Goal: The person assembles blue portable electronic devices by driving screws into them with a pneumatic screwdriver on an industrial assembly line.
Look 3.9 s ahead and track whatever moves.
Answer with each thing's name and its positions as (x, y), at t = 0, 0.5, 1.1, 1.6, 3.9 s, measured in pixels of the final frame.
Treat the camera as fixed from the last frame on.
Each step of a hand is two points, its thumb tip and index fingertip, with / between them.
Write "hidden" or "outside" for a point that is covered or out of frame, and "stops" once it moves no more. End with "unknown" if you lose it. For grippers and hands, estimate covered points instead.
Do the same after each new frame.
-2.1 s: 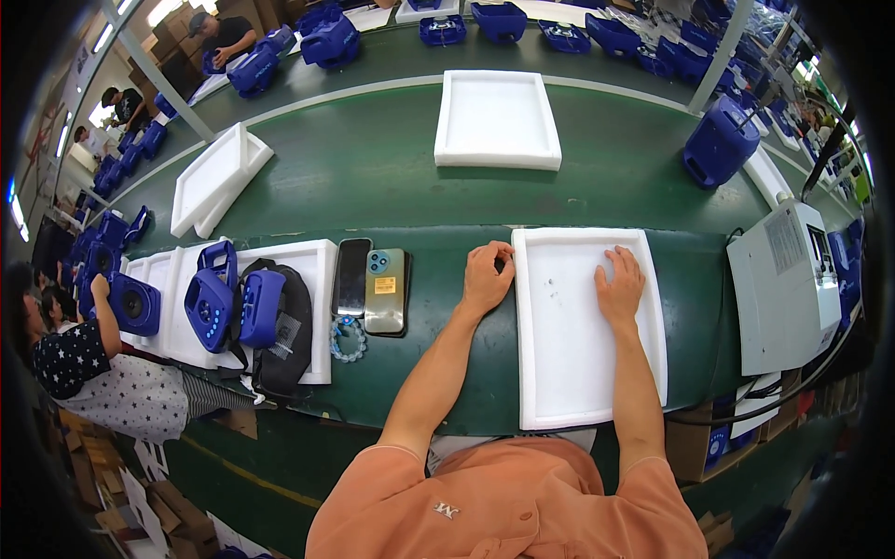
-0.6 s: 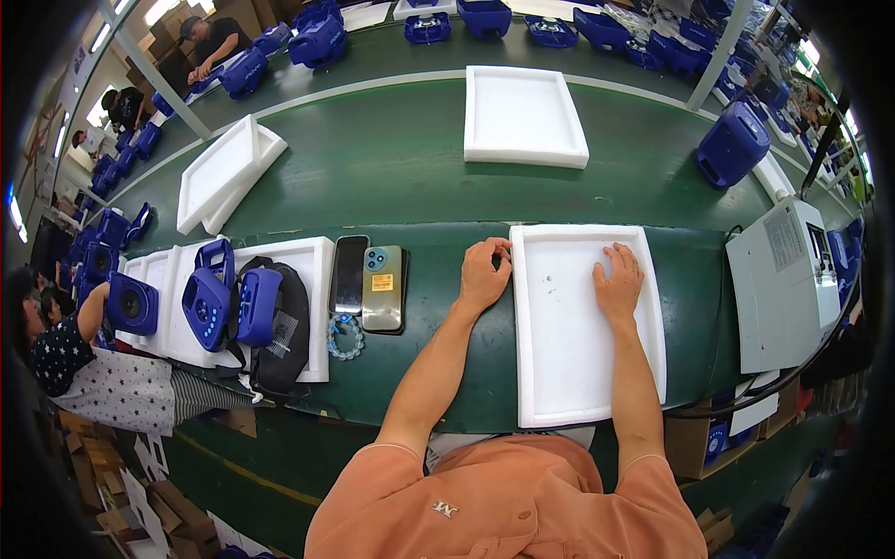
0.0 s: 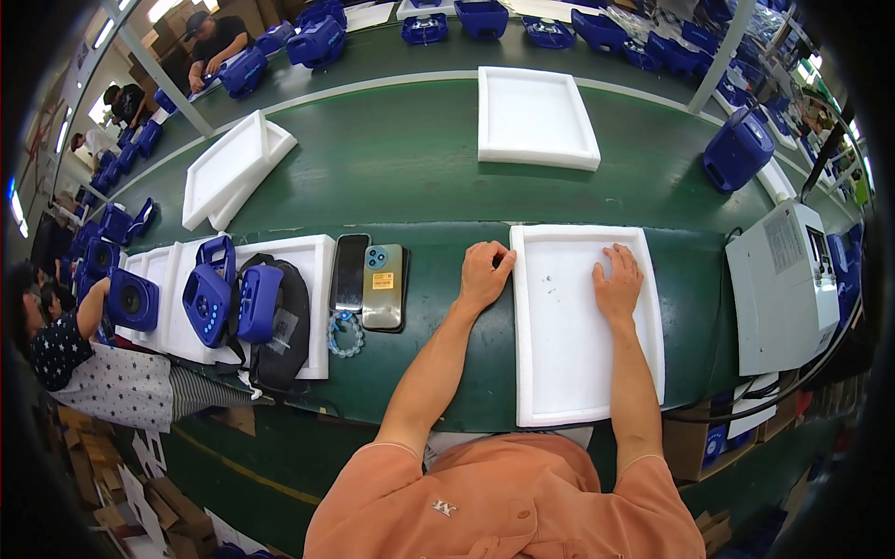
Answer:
left hand: (513, 253)/(504, 259) (644, 474)/(629, 467) (652, 508)/(643, 507) (592, 316)/(568, 265) (576, 322)/(574, 274)
right hand: (599, 266)/(608, 251) (581, 246)/(593, 234) (567, 243)/(580, 213) (571, 267)/(586, 236) (571, 265)/(585, 237)

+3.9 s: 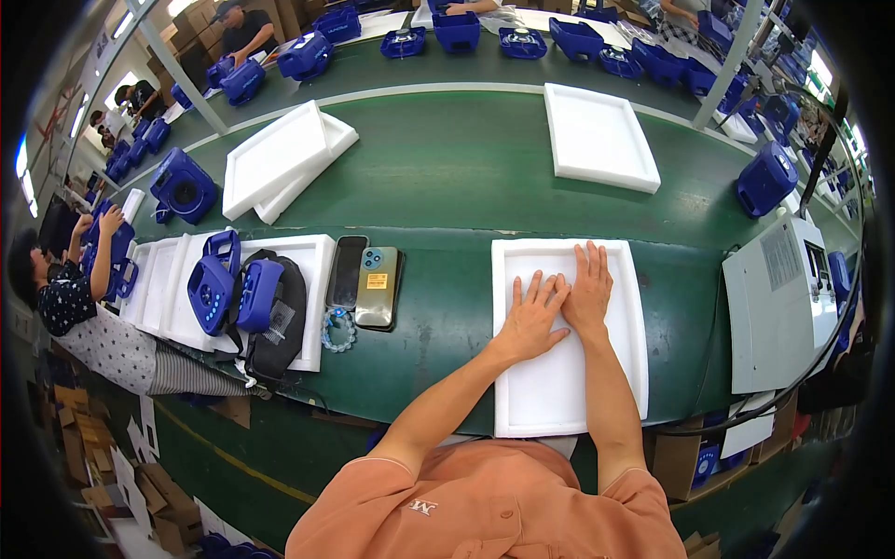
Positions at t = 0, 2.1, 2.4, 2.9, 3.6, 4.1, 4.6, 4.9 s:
blue portable speaker: (183, 186) (183, 186) (183, 186) (183, 186) (183, 186) (183, 186) (213, 171) (217, 177)

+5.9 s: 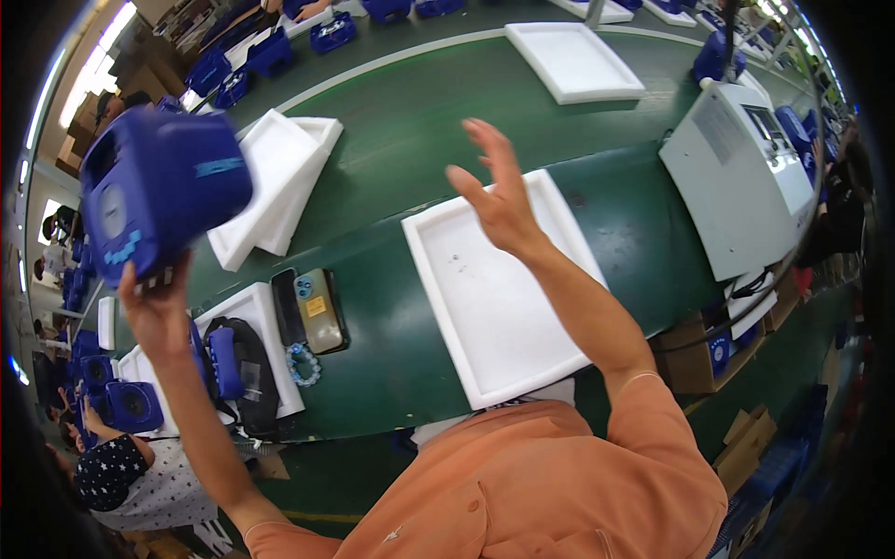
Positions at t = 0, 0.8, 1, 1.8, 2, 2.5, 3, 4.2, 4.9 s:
blue portable speaker: (161, 193) (511, 224) (515, 224) (538, 206) (545, 204) stops
pneumatic screwdriver: hidden outside outside outside (524, 15) (502, 43) (509, 51) (580, 45) (594, 57)
left hand: (129, 263)/(136, 241) (466, 320)/(430, 281) (467, 243)/(419, 199) (501, 186)/(444, 144) (510, 189)/(451, 148) (511, 192)/(452, 150) (523, 190)/(452, 146) (486, 152)/(465, 138) (495, 163)/(477, 135)
right hand: (451, 171)/(466, 125) (616, 21)/(600, 10) unknown

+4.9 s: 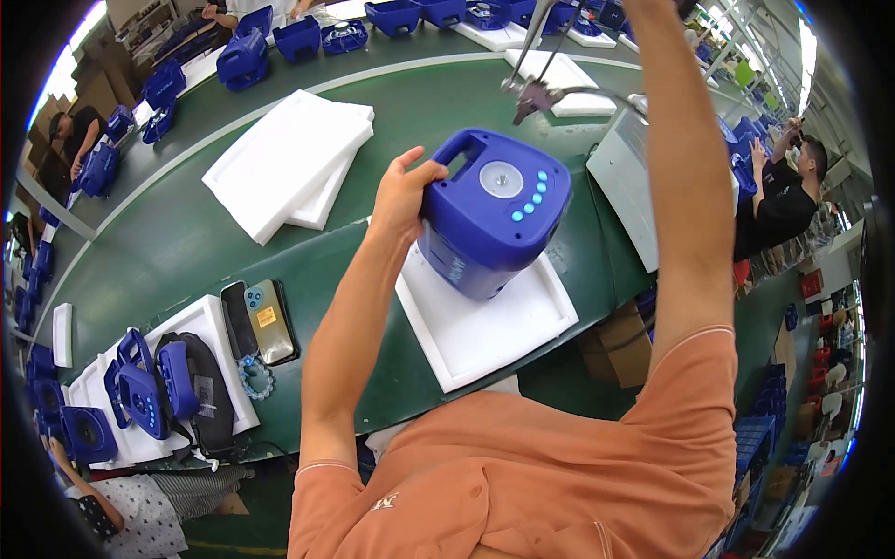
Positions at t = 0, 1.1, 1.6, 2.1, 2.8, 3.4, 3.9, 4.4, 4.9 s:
blue portable speaker: (492, 210) (483, 203) (473, 207) (488, 205) (490, 206) (495, 200) (460, 217) (366, 300) (228, 329)
pneumatic screwdriver: (538, 77) (545, 72) (529, 59) (562, 81) (605, 114) (601, 137) (584, 78) hidden hidden
white foam tray: (285, 164) (285, 164) (285, 164) (285, 164) (285, 164) (285, 164) (285, 164) (334, 141) (332, 123)
white foam tray: (327, 184) (327, 184) (327, 184) (327, 184) (327, 184) (327, 184) (327, 184) (327, 184) (403, 128)
left hand: (450, 168)/(431, 146) (455, 215)/(430, 201) (453, 215)/(411, 194) (489, 250)/(464, 214) (491, 250)/(467, 216) (493, 250)/(472, 216) (450, 290)/(429, 257) (373, 376)/(357, 353) (261, 412)/(242, 400)

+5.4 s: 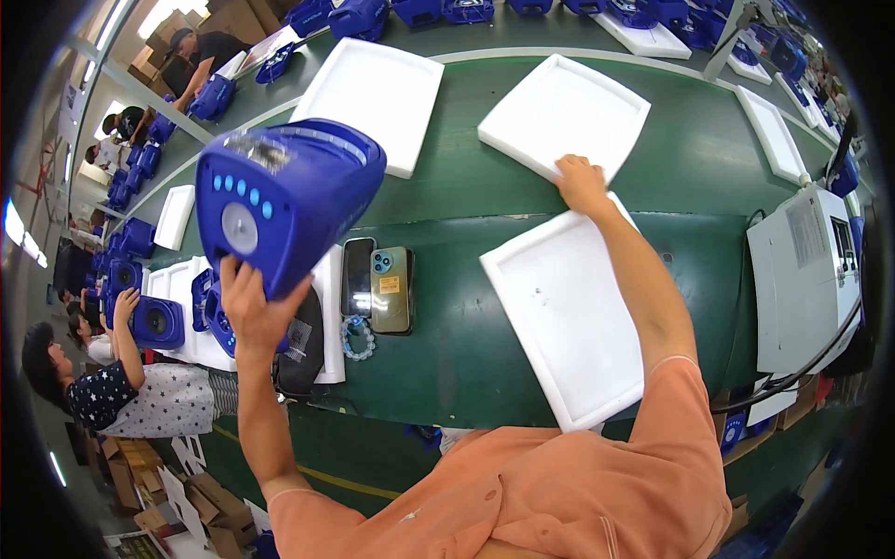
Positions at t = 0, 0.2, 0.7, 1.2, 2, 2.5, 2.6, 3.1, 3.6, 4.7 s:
blue portable speaker: (287, 198) (306, 126) (367, 102) (392, 123) stops
white foam tray: (564, 120) (563, 124) (573, 127) (632, 182) stops
left hand: (300, 275)/(273, 257) (315, 188)/(290, 173) (379, 114)/(352, 87) (497, 232)/(462, 201) (486, 252)/(468, 226) (483, 258)/(476, 240) (483, 259)/(476, 242) (479, 256)/(474, 243) (520, 293)/(499, 298) (524, 290)/(516, 296)
right hand: (554, 176)/(557, 165) (594, 187)/(593, 170) (595, 183)/(600, 166) (570, 235)/(577, 201) (588, 226)/(604, 199) (599, 225)/(611, 200) (598, 226)/(611, 201) (595, 225)/(608, 200) (597, 226)/(610, 202) (612, 222)/(619, 196)

